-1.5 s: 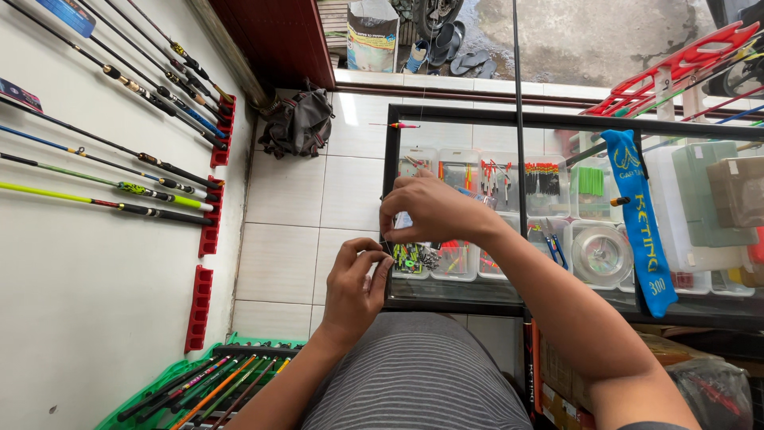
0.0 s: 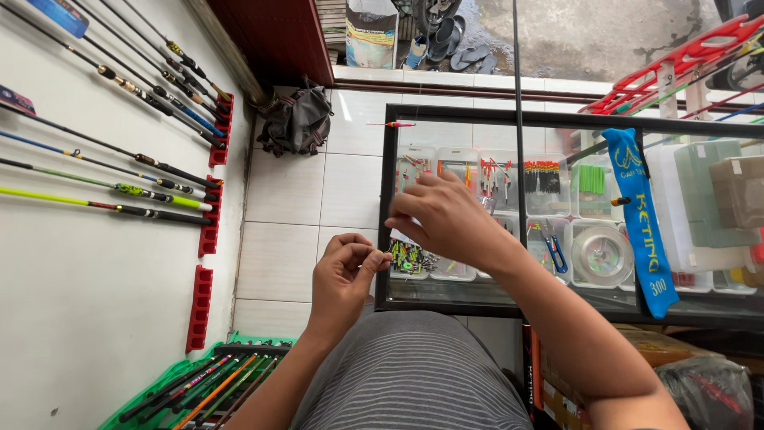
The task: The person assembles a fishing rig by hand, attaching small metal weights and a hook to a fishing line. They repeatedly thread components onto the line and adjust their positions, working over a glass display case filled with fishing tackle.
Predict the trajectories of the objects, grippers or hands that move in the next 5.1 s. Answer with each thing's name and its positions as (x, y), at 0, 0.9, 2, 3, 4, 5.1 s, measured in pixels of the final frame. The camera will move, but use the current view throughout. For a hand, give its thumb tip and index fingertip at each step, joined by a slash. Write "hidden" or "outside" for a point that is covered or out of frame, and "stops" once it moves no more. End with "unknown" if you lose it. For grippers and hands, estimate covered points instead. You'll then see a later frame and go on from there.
left hand: (377, 250)/(380, 256) (393, 265)/(391, 263) (382, 245)/(386, 256) (396, 264)/(393, 261) (376, 241)/(379, 249) (384, 252)/(380, 256)
right hand: (390, 220)/(400, 223) (391, 256)/(386, 255) (396, 269)/(406, 269) (386, 248)/(386, 247) (395, 262)/(411, 263) (382, 243)/(385, 245)

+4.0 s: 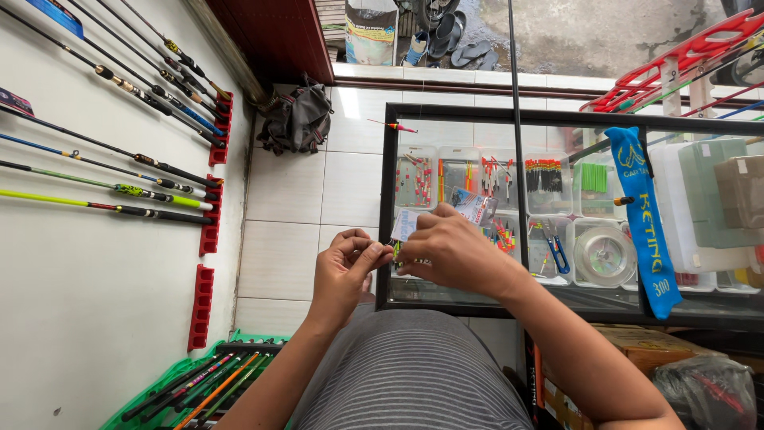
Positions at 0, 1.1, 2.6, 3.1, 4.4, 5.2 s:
thin fishing line with small hook: (393, 252) (385, 251) (395, 248) (403, 235) (408, 248) (409, 261)
left hand: (376, 242)/(380, 250) (385, 254)/(381, 258) (385, 240)/(394, 248) (394, 232)/(400, 232) (404, 253)/(400, 227) (405, 262)/(409, 258)
right hand: (396, 264)/(412, 264) (383, 245)/(386, 247) (400, 252)/(400, 252) (409, 236)/(408, 231) (411, 248)/(415, 249) (409, 261)/(416, 264)

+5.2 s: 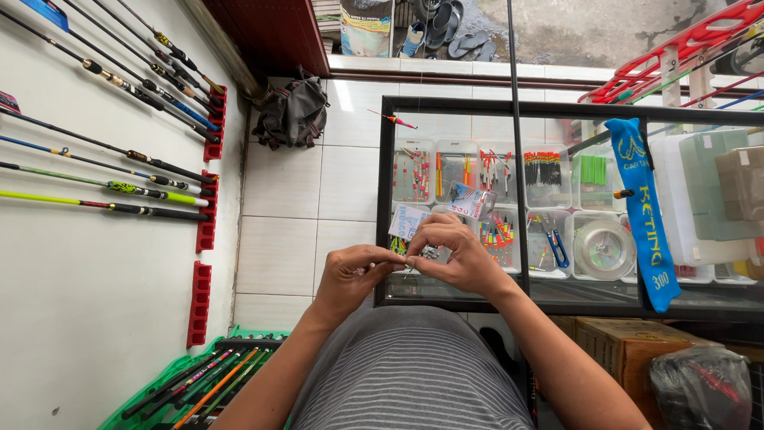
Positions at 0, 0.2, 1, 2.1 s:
thin fishing line with small hook: (406, 260) (401, 259) (399, 240) (397, 250)
left hand: (401, 261)/(406, 257) (397, 263)/(396, 257) (393, 236)/(398, 234) (394, 252)/(393, 258)
right hand: (406, 260)/(413, 263) (404, 258)/(412, 260) (410, 246)/(404, 250) (402, 252)/(397, 247)

